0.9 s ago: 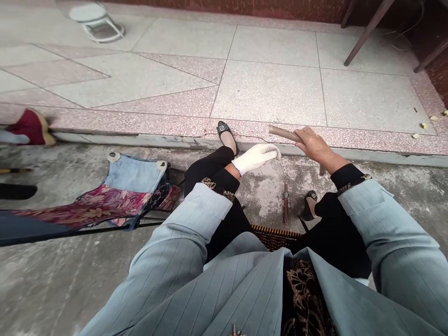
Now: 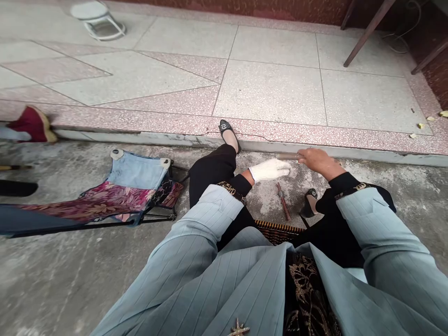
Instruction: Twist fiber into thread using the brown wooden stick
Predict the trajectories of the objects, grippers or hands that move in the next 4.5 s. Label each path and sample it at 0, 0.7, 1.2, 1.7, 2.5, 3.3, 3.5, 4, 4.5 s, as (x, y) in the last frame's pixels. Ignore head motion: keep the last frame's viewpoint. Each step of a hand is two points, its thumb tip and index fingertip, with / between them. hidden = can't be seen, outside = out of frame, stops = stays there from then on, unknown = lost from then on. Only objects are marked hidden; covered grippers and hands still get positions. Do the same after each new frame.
reddish-brown stick wound with grey fiber: (283, 201) (283, 197) (289, 195) (285, 194) (287, 190) (289, 187) (291, 186) stops
pale brown angled wooden stick: (300, 157) (310, 139) (295, 174) (302, 148) (307, 147) (303, 152) (312, 143) (302, 159) (298, 156)
left hand: (290, 172)/(291, 175) (293, 166)/(290, 170) (284, 161)/(284, 164) (291, 167)/(288, 172) (291, 167)/(289, 171) (289, 163)/(287, 167) (291, 164)/(288, 169) (290, 171)/(289, 177) (285, 159)/(283, 163)
right hand: (300, 162)/(298, 157) (306, 144)/(305, 140) (293, 179)/(293, 181) (297, 150)/(297, 150) (302, 150)/(298, 150) (301, 160)/(298, 162) (308, 146)/(310, 149) (299, 163)/(299, 159) (295, 165)/(290, 160)

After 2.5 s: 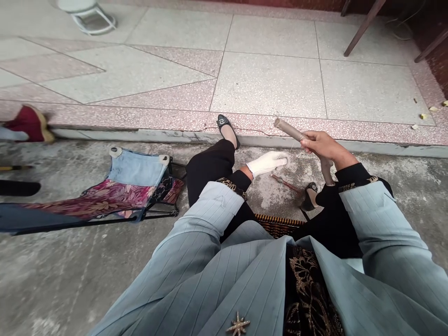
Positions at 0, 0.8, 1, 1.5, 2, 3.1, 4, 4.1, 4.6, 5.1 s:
reddish-brown stick wound with grey fiber: (286, 184) (288, 181) (290, 180) (291, 176) (289, 177) hidden hidden (284, 164) (290, 163) (281, 167)
pale brown angled wooden stick: (306, 140) (301, 145) (310, 135) (301, 152) (297, 150) (295, 150) (289, 170) (291, 154) (301, 145) (300, 147)
left hand: (290, 161)/(288, 165) (288, 156)/(286, 161) (290, 157)/(287, 163) (289, 165)/(288, 171) (283, 152)/(282, 157) unknown
right hand: (300, 143)/(297, 144) (299, 153)/(296, 155) (306, 139)/(309, 142) (298, 157)/(298, 152) (293, 158)/(288, 154) (294, 156)/(285, 147) (291, 175)/(281, 172) (292, 162)/(284, 156) (301, 150)/(299, 145) unknown

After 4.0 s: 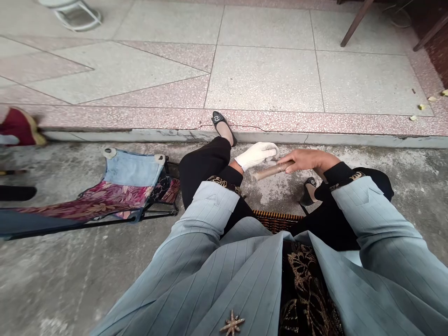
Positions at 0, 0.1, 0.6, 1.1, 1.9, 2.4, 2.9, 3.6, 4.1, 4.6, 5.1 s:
reddish-brown stick wound with grey fiber: hidden (281, 160) (287, 158) (278, 163) (286, 157) (282, 159) (281, 158) (278, 155) (276, 152) (276, 156) (273, 156)
pale brown angled wooden stick: (286, 166) (288, 149) (297, 140) (297, 142) (295, 146) (292, 146) (301, 134) (296, 132) (289, 156) (300, 135) (288, 170)
left hand: (279, 152)/(278, 155) (280, 152)/(278, 155) (285, 163)/(283, 165) (276, 149)/(276, 152) (286, 162)/(284, 168) (282, 151)/(281, 156) (286, 163)/(283, 165) (285, 155)/(284, 162) (277, 151)/(277, 156) (285, 163)/(283, 168) (275, 160)/(276, 162)
right hand: (288, 170)/(278, 168) (289, 157)/(280, 152) (297, 145)/(296, 140) unknown

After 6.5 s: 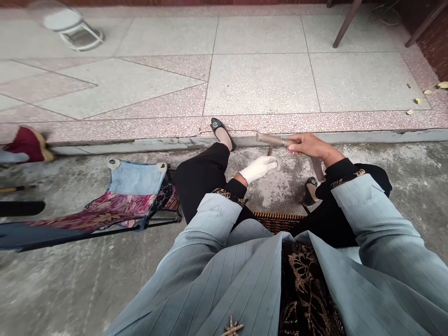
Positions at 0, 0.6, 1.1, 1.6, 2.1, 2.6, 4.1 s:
reddish-brown stick wound with grey fiber: (268, 159) (264, 159) (257, 162) (255, 163) (254, 165) (250, 177) (243, 168)
pale brown angled wooden stick: (288, 144) (288, 166) (299, 130) (287, 169) (299, 133) (288, 169) (291, 147)
left hand: (278, 162)/(277, 169) (279, 163)/(276, 169) (283, 167)/(282, 174) (269, 152)/(270, 157) (285, 170)/(285, 176) (267, 153)/(269, 156) (276, 165)/(276, 167)
right hand: (287, 151)/(283, 148) (291, 169)/(288, 168) (293, 133)/(292, 131) (292, 176)/(284, 176) (294, 138)/(294, 135) (291, 176)/(284, 175) (292, 153)/(291, 149)

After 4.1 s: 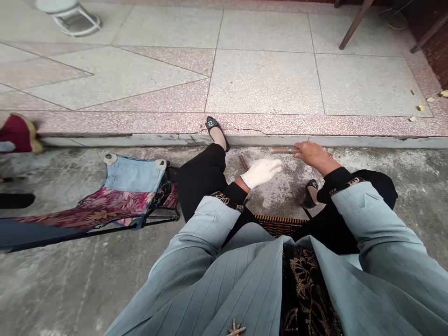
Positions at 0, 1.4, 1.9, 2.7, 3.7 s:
reddish-brown stick wound with grey fiber: (246, 169) (241, 169) (240, 173) (239, 181) hidden
pale brown angled wooden stick: (295, 150) (290, 151) (297, 145) (299, 140) (295, 141)
left hand: (280, 168)/(280, 169) (278, 158)/(277, 163) (287, 174)/(285, 180) (287, 173)/(284, 179) unknown
right hand: (295, 156)/(294, 152) (289, 159)/(284, 153) (295, 150)/(298, 147) (296, 145)/(298, 144) (292, 150)/(290, 149)

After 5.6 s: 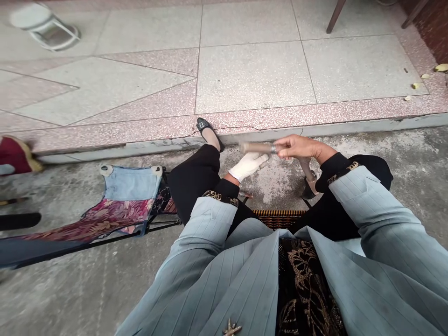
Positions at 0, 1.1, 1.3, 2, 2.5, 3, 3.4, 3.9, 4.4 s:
pale brown angled wooden stick: (276, 149) (276, 155) (281, 143) (279, 165) (289, 133) (283, 171) (289, 129) (287, 163) (284, 134)
left hand: (269, 156)/(270, 161) (267, 154)/(267, 159) (275, 162)/(273, 167) (272, 161)/(269, 164) (276, 163)/(273, 170) (271, 157)/(268, 162) (279, 161)/(275, 169) (276, 166)/(272, 171) (276, 159)/(273, 166)
right hand: (278, 156)/(273, 155) (282, 162)/(269, 156) (283, 150)/(275, 143) (286, 170)/(275, 167) (289, 139)/(288, 137) (289, 174)/(280, 173) (285, 135)/(285, 137) (290, 167)/(289, 166) (280, 142)/(279, 141)

